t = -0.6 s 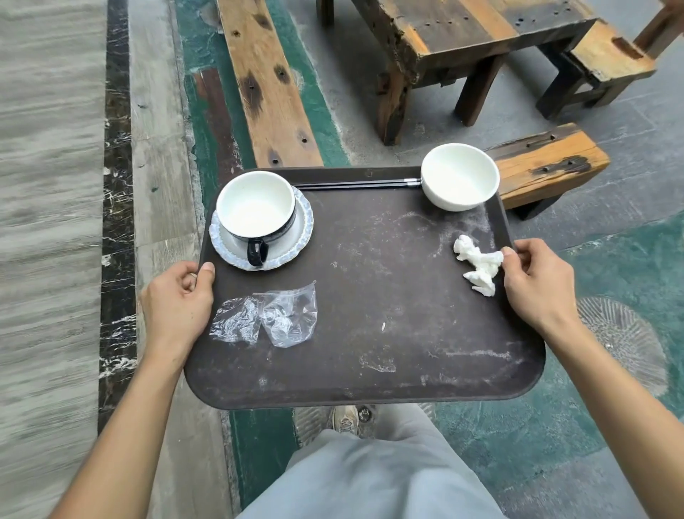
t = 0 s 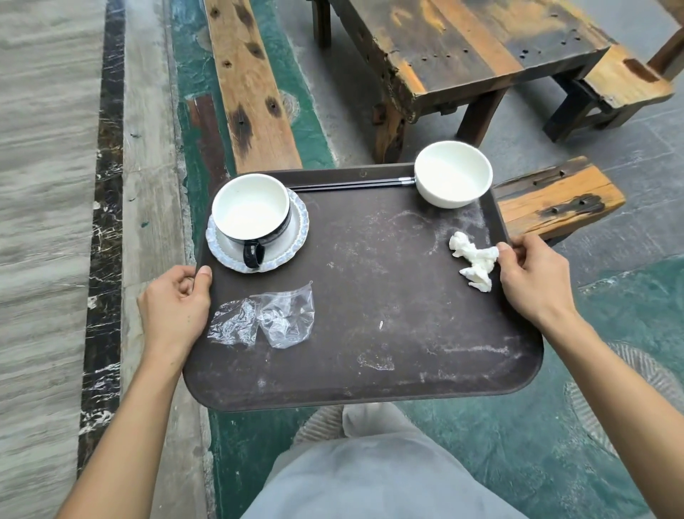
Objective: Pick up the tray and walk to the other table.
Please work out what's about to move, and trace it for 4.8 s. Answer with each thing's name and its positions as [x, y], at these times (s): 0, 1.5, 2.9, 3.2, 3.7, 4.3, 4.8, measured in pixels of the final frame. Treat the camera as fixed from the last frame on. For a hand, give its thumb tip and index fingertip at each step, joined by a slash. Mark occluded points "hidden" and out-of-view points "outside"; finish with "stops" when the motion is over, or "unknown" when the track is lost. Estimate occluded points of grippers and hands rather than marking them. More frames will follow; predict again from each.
dark brown serving tray with dishes: [360, 285] [359, 82] outside outside outside outside [436, 17]
left hand: [205, 266]/[206, 281] [261, 52]/[259, 66] outside outside outside outside outside
right hand: [503, 243]/[504, 249] [464, 68]/[464, 79] outside outside outside [473, 15]/[472, 21] [467, 40]/[466, 50]

